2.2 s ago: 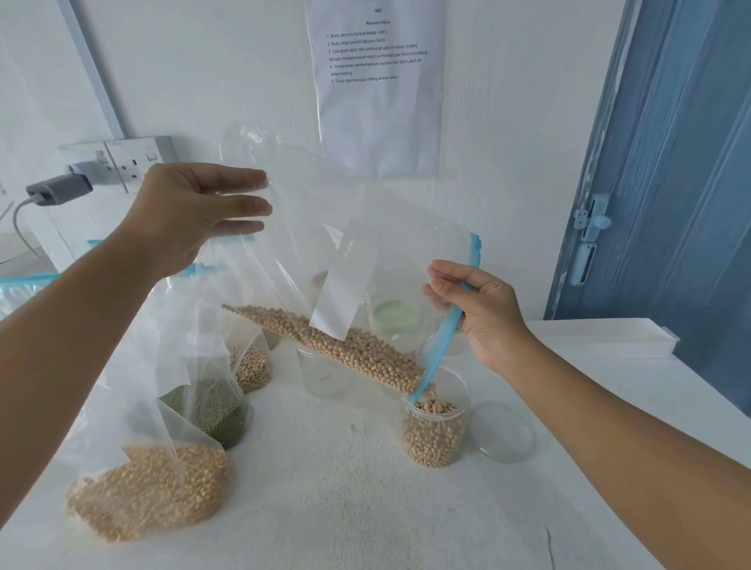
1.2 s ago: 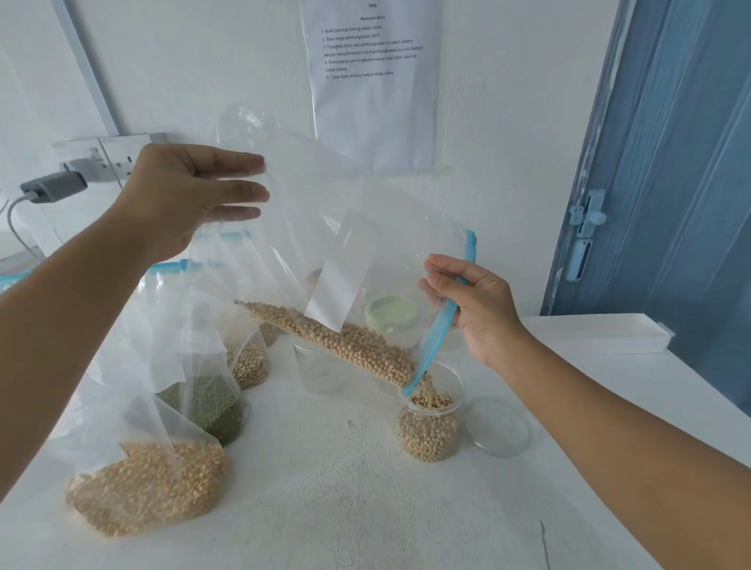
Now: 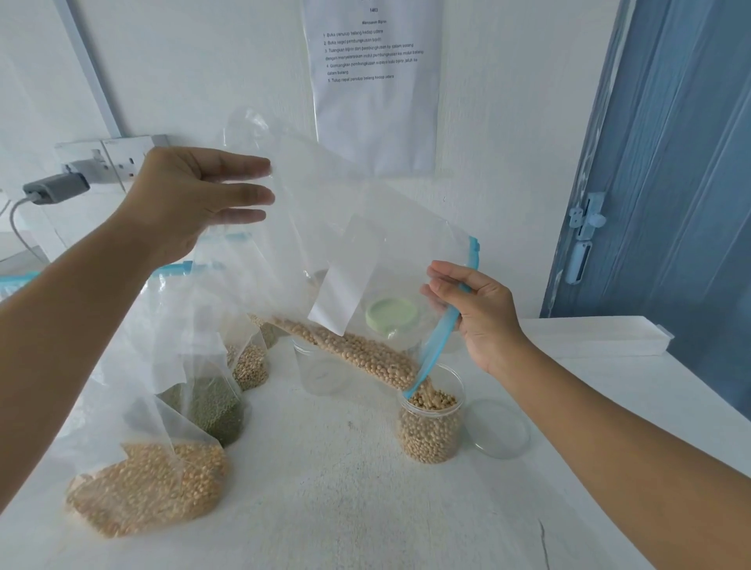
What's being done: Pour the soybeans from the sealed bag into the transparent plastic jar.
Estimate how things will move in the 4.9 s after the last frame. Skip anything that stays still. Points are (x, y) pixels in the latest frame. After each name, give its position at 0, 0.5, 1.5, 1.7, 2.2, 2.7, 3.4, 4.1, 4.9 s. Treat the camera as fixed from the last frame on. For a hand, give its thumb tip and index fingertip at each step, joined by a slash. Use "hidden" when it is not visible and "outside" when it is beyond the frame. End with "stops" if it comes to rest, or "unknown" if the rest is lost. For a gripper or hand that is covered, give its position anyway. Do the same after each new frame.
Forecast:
clear zip bag with blue seal and white label: (346, 264) (345, 261) (349, 258) (352, 254) (349, 267) (339, 278) (330, 282) (360, 286) (389, 264)
left hand: (266, 195)/(263, 166) (264, 190)/(261, 161) (269, 187)/(266, 156) (271, 182)/(268, 152) (270, 203)/(268, 176) (264, 216)/(259, 197) (330, 348)/(336, 347) (332, 335)/(340, 317) (345, 315)/(358, 306)
right hand: (433, 285)/(433, 268) (435, 278)/(437, 262) (438, 278)/(439, 262) (441, 276)/(443, 259) (431, 294)/(431, 277) (414, 302)/(410, 284) (413, 301)/(410, 286) (433, 309)/(430, 295) (451, 314)/(450, 301)

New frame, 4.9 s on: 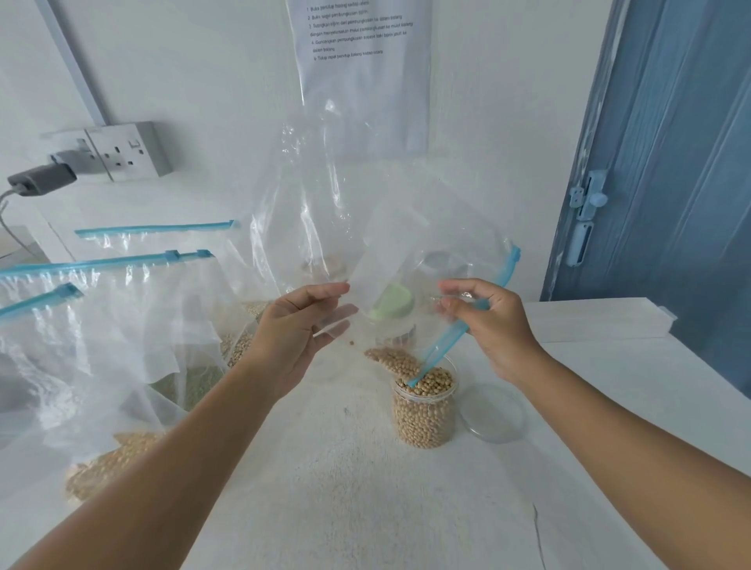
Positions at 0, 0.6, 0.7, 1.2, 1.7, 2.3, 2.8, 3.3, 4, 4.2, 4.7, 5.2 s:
clear zip bag with blue seal and white label: (378, 249) (383, 245) (386, 247) (399, 255) (414, 290) (418, 290) (420, 288) (422, 289) (423, 291) (422, 291) (424, 286) (376, 319)
left hand: (334, 302)/(346, 292) (337, 292)/(350, 284) (337, 291)/(349, 281) (371, 346)/(380, 312) (396, 330)/(409, 319) (392, 335)/(405, 321) (406, 342)/(411, 314) (409, 355)/(410, 293) (415, 352)/(412, 295) (397, 330)/(398, 292) (360, 313)/(367, 259) (319, 209)/(336, 239)
right hand: (444, 299)/(442, 285) (442, 310)/(440, 296) (451, 306)/(446, 297) (463, 312)/(457, 302) (453, 318)/(456, 299) (454, 313)/(458, 294) (456, 309)/(462, 290) (459, 313)/(466, 294) (461, 312)/(467, 295) (471, 304)/(468, 292) (467, 258)/(464, 223) (399, 247)/(365, 231)

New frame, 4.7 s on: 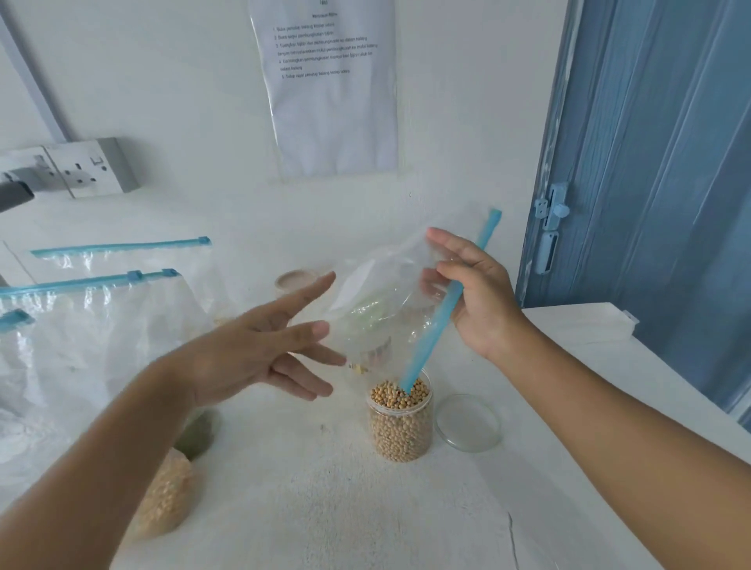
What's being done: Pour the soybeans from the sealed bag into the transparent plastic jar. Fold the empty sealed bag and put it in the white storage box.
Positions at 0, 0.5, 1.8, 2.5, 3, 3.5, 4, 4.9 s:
clear zip bag with blue seal and white label: (393, 300) (334, 337) (176, 377) (113, 393) (310, 351) (592, 376) (615, 428) (629, 446)
left hand: (326, 330)/(334, 275) (278, 230)/(300, 257) (166, 248)/(168, 217) (123, 279)/(133, 254) (260, 249)/(273, 224) (501, 274)/(495, 269) (522, 364)/(525, 344) (518, 347)/(515, 333)
right hand: (435, 270)/(429, 236) (364, 263)/(328, 249) (333, 298)/(316, 284) (300, 310)/(285, 285) (420, 266)/(413, 232) (619, 260)/(594, 252) (627, 349)/(610, 339) (593, 392)/(589, 387)

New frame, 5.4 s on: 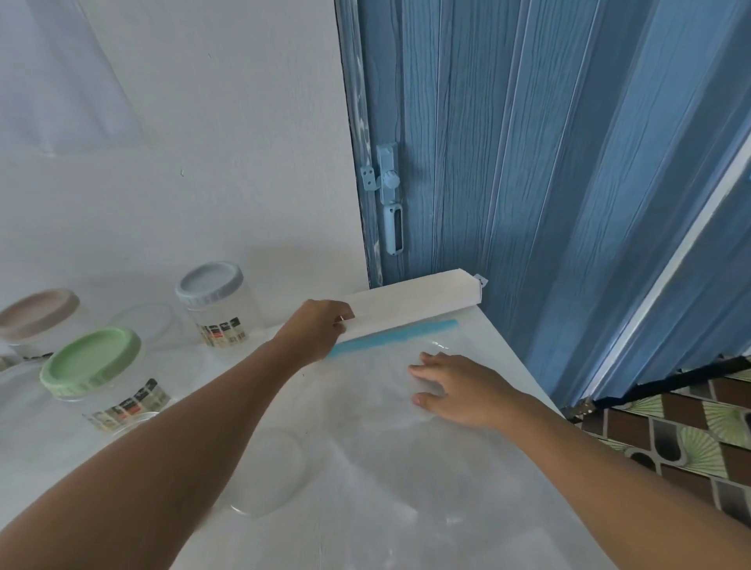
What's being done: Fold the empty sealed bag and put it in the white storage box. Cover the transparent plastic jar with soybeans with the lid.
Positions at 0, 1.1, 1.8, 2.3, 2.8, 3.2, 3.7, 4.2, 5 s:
clear zip bag with blue seal and white label: (434, 458) (419, 474) (422, 482) (413, 481) stops
plain clear plastic jar for soybeans: (146, 487) (146, 487) (146, 487) (146, 487) (165, 486) (168, 488) (223, 483) (232, 480) (230, 482)
clear round lid: (264, 472) (264, 472) (264, 472) (264, 472) (262, 468) (240, 424) (185, 449) (196, 448) (196, 450)
left hand: (336, 322)/(348, 319) (431, 523)/(398, 418) (431, 529)/(400, 426) (305, 415)/(259, 359) (168, 475)/(88, 426) (161, 527)/(118, 436) (209, 519)/(179, 430) (214, 519)/(187, 429) (218, 513)/(183, 434)
right hand: (414, 395)/(408, 370) (419, 455)/(419, 393) (421, 461)/(423, 394) (354, 430)/(360, 356) (255, 528)/(249, 416) (206, 498)/(213, 359) (151, 522)/(143, 376) (127, 532)/(172, 402) (119, 520)/(202, 399)

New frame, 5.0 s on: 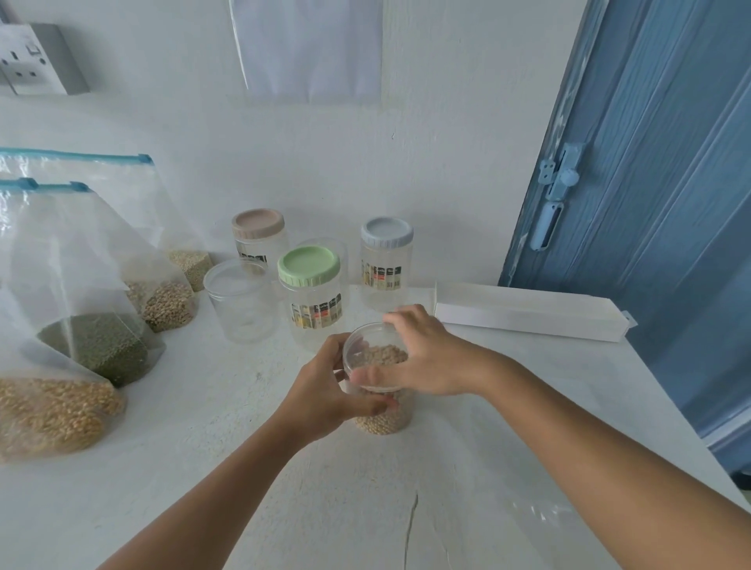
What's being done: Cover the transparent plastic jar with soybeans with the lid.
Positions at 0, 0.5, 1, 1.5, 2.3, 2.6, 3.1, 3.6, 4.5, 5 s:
plain clear plastic jar for soybeans: (381, 393) (383, 392) (389, 395) (381, 370) (387, 367) (387, 367) (388, 366) (388, 366) (385, 327) (372, 324)
clear round lid: (378, 355) (379, 353) (385, 357) (380, 334) (385, 332) (385, 332) (386, 330) (386, 331) (391, 295) (398, 294)
left hand: (391, 407)/(366, 340) (391, 409)/(367, 342) (400, 415)/(374, 348) (375, 397)/(335, 320) (394, 388)/(369, 332) (395, 388)/(370, 333) (392, 380)/(372, 321) (393, 382)/(374, 324) (325, 316)/(269, 274) (320, 318)/(275, 267)
right hand: (351, 376)/(384, 319) (360, 387)/(388, 313) (359, 390)/(401, 325) (350, 358)/(394, 302) (359, 352)/(382, 298) (354, 332)/(407, 304) (359, 353)/(387, 291) (363, 356)/(401, 303) (348, 300)/(371, 251) (288, 285)/(299, 264)

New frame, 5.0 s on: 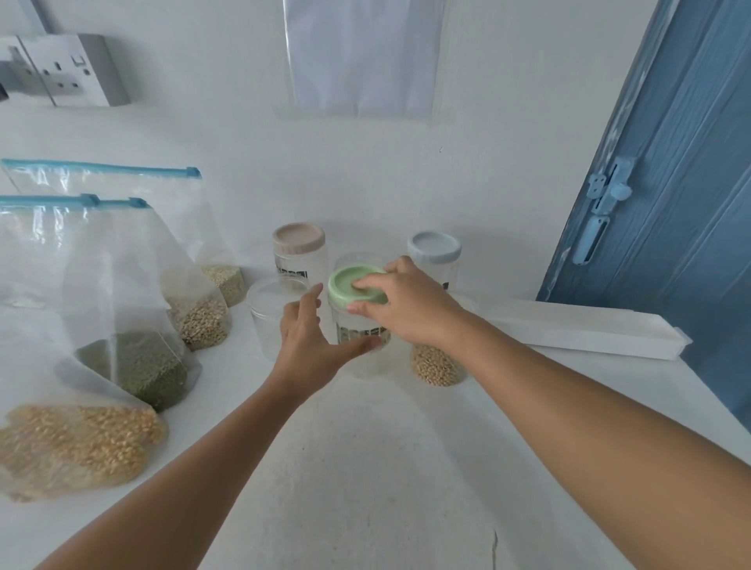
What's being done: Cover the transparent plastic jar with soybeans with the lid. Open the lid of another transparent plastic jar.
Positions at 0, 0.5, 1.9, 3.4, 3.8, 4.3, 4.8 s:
clear plastic jar with printed label: (361, 330) (348, 379) (315, 424) (313, 415) (313, 416) (272, 435) (272, 435)
green screw lid: (358, 284) (341, 332) (292, 375) (401, 440) (401, 447) (372, 480) hidden
left hand: (380, 340)/(323, 285) (366, 391)/(343, 328) (319, 441)/(322, 360) (318, 446)/(321, 352) (322, 446)/(322, 353) (238, 458)/(213, 330) outside
right hand: (347, 305)/(352, 282) (313, 365)/(356, 303) (281, 399)/(304, 329) (390, 454)/(438, 413) (397, 473)/(438, 423) (310, 314)/(345, 263) outside/(30, 337)

